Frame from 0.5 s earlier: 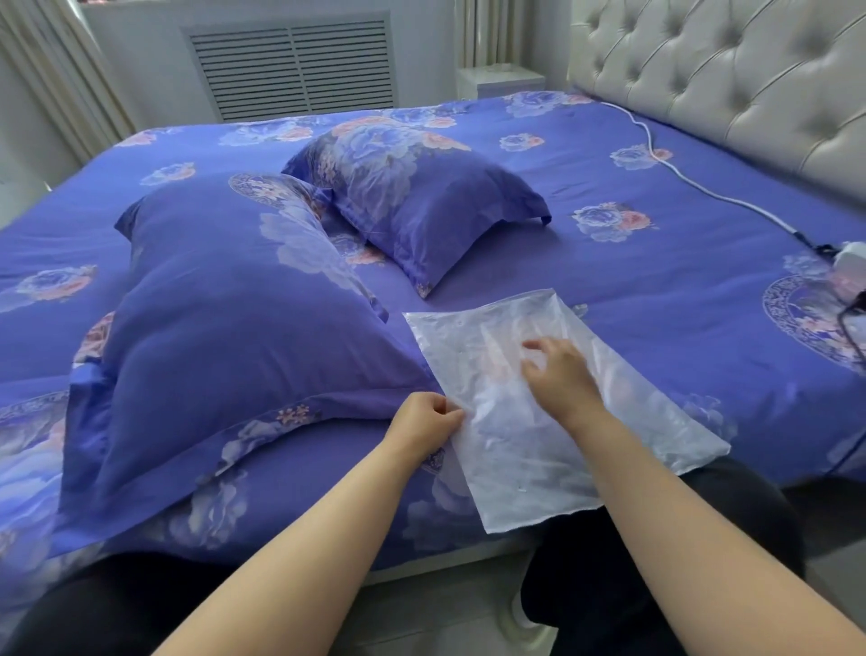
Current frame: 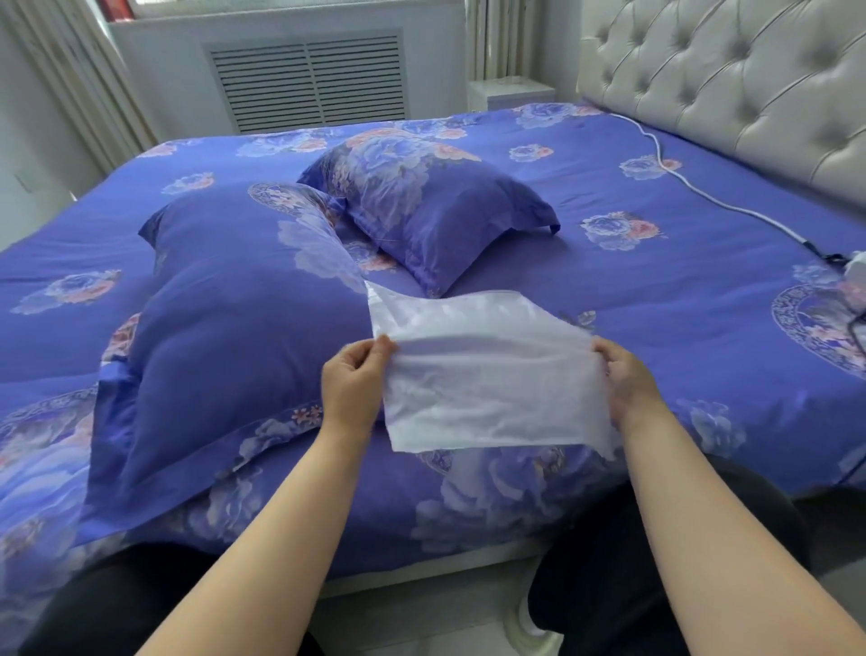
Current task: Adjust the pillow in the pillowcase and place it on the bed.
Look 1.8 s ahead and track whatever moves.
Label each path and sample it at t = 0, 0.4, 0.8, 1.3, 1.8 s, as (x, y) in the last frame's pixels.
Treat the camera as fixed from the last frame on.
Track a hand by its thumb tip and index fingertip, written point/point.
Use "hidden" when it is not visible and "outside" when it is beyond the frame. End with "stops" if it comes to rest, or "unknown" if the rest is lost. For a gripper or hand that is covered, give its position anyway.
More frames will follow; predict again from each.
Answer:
translucent white plastic bag: (490, 372) (452, 336) (372, 372) (127, 509) outside
left hand: (394, 336)/(403, 349) (316, 278)/(322, 254) (235, 389)/(228, 300) outside outside
right hand: (582, 343)/(565, 353) (602, 246)/(569, 252) (484, 354)/(469, 266) (316, 434)/(290, 430) outside

